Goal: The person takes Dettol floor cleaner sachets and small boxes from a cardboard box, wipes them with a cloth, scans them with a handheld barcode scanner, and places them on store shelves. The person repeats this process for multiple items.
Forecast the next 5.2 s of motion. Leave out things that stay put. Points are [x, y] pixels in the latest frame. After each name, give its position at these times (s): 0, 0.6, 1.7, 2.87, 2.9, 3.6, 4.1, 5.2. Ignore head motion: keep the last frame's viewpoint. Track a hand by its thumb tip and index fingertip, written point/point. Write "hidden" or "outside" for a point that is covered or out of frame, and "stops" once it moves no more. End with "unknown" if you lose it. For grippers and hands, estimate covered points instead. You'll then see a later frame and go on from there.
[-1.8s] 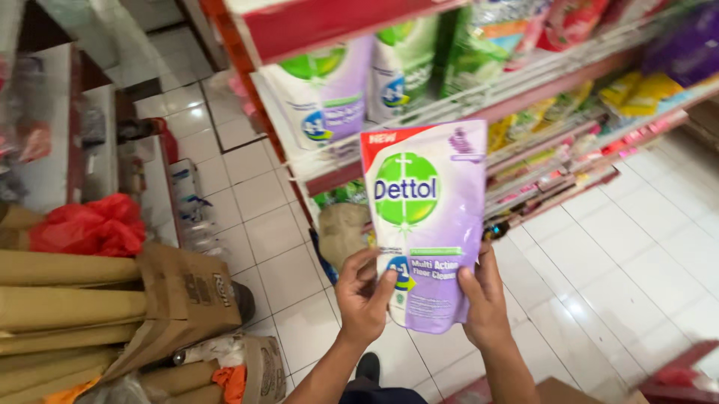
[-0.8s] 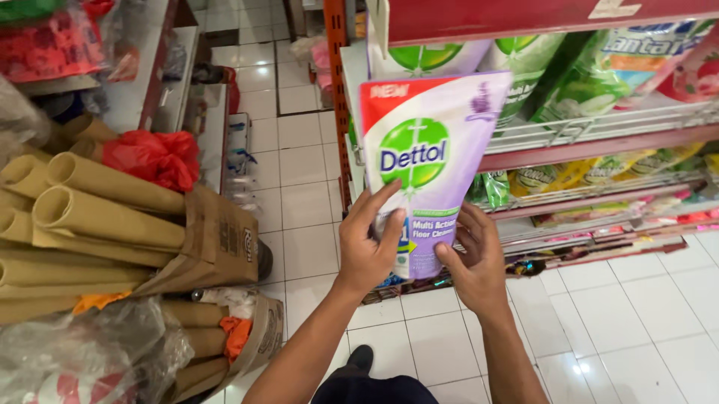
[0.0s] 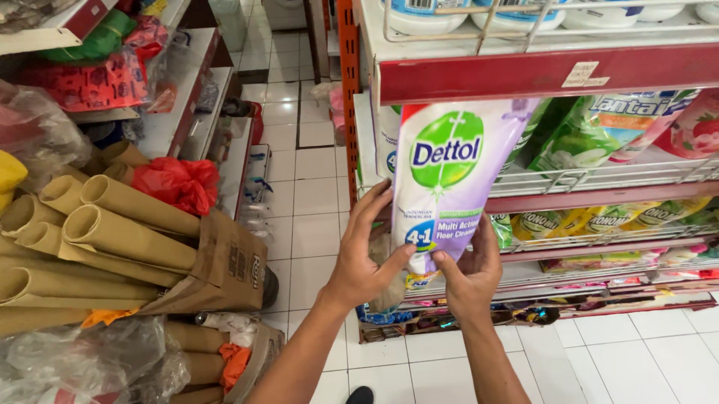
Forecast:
purple Dettol floor cleaner pouch: [449, 180] [428, 164] [425, 154] [423, 142] [421, 144] [419, 144] [418, 159] [418, 159]
left hand: [413, 250]/[388, 190] [409, 240]/[376, 179] [409, 205]/[399, 170] [408, 175]/[405, 154] [407, 175]/[404, 155] [400, 171]/[385, 158] [389, 180]/[381, 173] outside
right hand: [434, 252]/[477, 208] [433, 237]/[458, 197] [433, 209]/[462, 180] [430, 178]/[459, 166] [429, 177]/[458, 166] [432, 192]/[441, 178] [430, 188]/[444, 176] outside

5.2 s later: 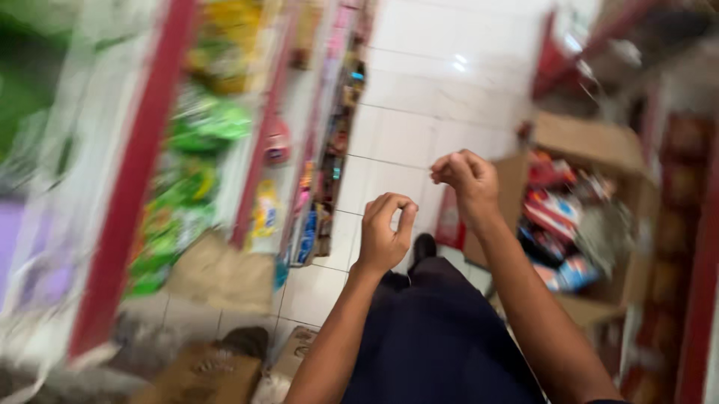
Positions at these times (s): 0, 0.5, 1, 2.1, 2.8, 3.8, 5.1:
black handheld barcode scanner: [541, 247] [541, 247] [562, 248] [620, 293] [576, 265] [663, 268] outside
blue SariWangi tea box: hidden [509, 273] [509, 273] [534, 263] [513, 268] [581, 213] [660, 194]
left hand: [417, 205]/[414, 208] [525, 273]/[530, 253] [517, 272]/[522, 247] [527, 285]/[534, 263] [522, 280]/[545, 259] [620, 196]/[613, 190] [692, 157]/[681, 150]
right hand: [456, 156]/[448, 171] [546, 270]/[550, 271] [563, 252]/[571, 247] [589, 294]/[583, 296] [561, 271]/[550, 274] [632, 257]/[642, 247] [703, 205]/[712, 209]

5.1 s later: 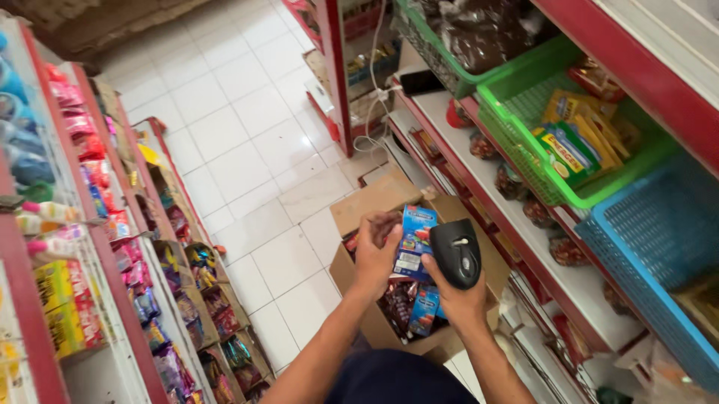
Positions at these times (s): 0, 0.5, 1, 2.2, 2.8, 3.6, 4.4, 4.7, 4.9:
black handheld barcode scanner: [456, 254] [444, 251] [421, 281] [427, 279] [407, 322] stops
checkered grey-green cloth: [443, 251] [443, 251] [443, 251] [443, 251] [439, 250] [409, 231] [406, 265] [439, 287] [424, 272]
blue SariWangi tea box: [416, 241] [372, 217] [392, 215] [369, 252] [378, 299] [387, 275] [382, 259] [391, 276] [396, 302]
left hand: [394, 226]/[389, 219] [341, 213]/[382, 209] [363, 213]/[403, 206] [351, 247]/[359, 243] [374, 294]/[378, 292] [387, 267]/[385, 246] [382, 274]/[382, 247] [385, 283]/[384, 248] [398, 306]/[400, 270]
right hand: [422, 259]/[435, 249] [416, 264]/[420, 247] [401, 297]/[412, 280] [412, 291]/[416, 289] [432, 283]/[440, 274] [398, 274]/[404, 240] [392, 296]/[415, 266] [440, 303]/[452, 280] [424, 307]/[428, 275]

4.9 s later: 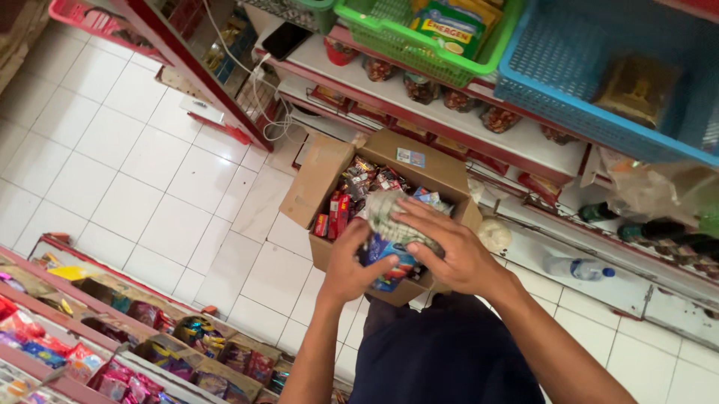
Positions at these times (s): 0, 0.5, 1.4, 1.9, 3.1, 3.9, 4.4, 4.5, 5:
checkered grey-green cloth: [395, 218] [481, 241] outside outside outside [561, 246] [481, 247] [482, 243] [479, 239]
blue SariWangi tea box: [389, 258] [407, 202] outside outside outside outside stops
left hand: [393, 261]/[376, 227] [412, 203]/[382, 184] outside outside outside [562, 249]/[553, 229] [443, 247]/[430, 240] [444, 237]/[427, 226] [453, 227]/[446, 210]
right hand: [414, 248]/[401, 218] [481, 254]/[485, 231] outside outside outside [570, 240]/[569, 229] [488, 251]/[487, 240] [489, 246]/[490, 236] [485, 240]/[491, 218]

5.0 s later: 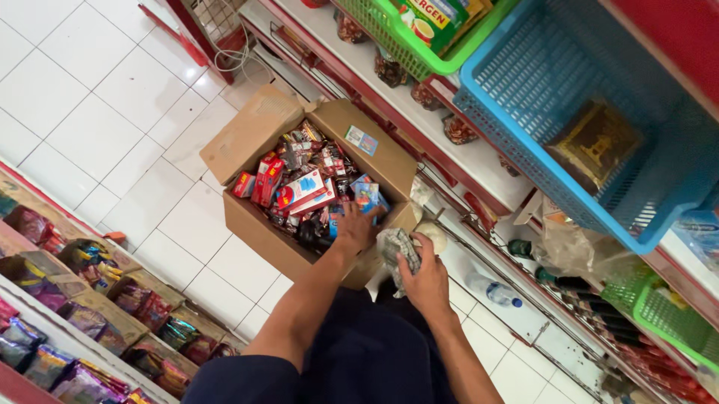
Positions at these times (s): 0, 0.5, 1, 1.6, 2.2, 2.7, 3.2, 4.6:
black handheld barcode scanner: [311, 233] [311, 233] [311, 233] [311, 233] [311, 233] [317, 248] [311, 246] [363, 288]
checkered grey-green cloth: [397, 251] [404, 212] [405, 207] [400, 211] [382, 219] [394, 222] stops
blue SariWangi tea box: [366, 200] [376, 211] [382, 214] [373, 225] [299, 209] [276, 242] [266, 255] [327, 237]
left hand: [382, 228]/[381, 209] [384, 244]/[357, 195] [381, 234]/[368, 192] [363, 238]/[368, 207] [285, 216]/[304, 209] [266, 249]/[278, 249] [249, 265]/[268, 255] [331, 251]/[316, 232]
right hand: [400, 256]/[414, 235] [393, 247]/[402, 228] [402, 245]/[414, 203] [402, 241]/[406, 211] [388, 242]/[383, 223] [339, 257]/[339, 236] [330, 257]/[341, 252] [356, 301]/[358, 297]

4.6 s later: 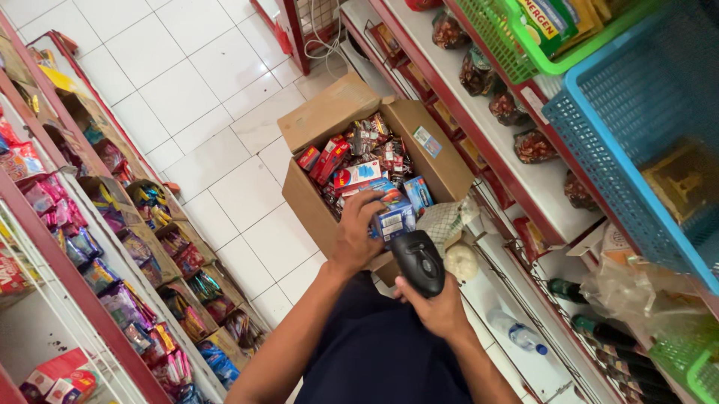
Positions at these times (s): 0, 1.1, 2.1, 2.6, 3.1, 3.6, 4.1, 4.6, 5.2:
black handheld barcode scanner: [418, 263] [382, 243] hidden hidden hidden hidden hidden hidden [395, 246]
blue SariWangi tea box: [388, 213] [358, 218] [691, 349] outside outside outside outside outside hidden
left hand: [387, 228]/[382, 204] [346, 222]/[318, 203] [685, 364]/outside outside outside outside outside [475, 249]/[478, 245] [384, 232]/[383, 209]
right hand: [401, 280]/[402, 278] [388, 251]/[393, 240] [692, 400]/[710, 398] outside outside outside outside [477, 251]/[481, 241] [404, 246]/[407, 240]

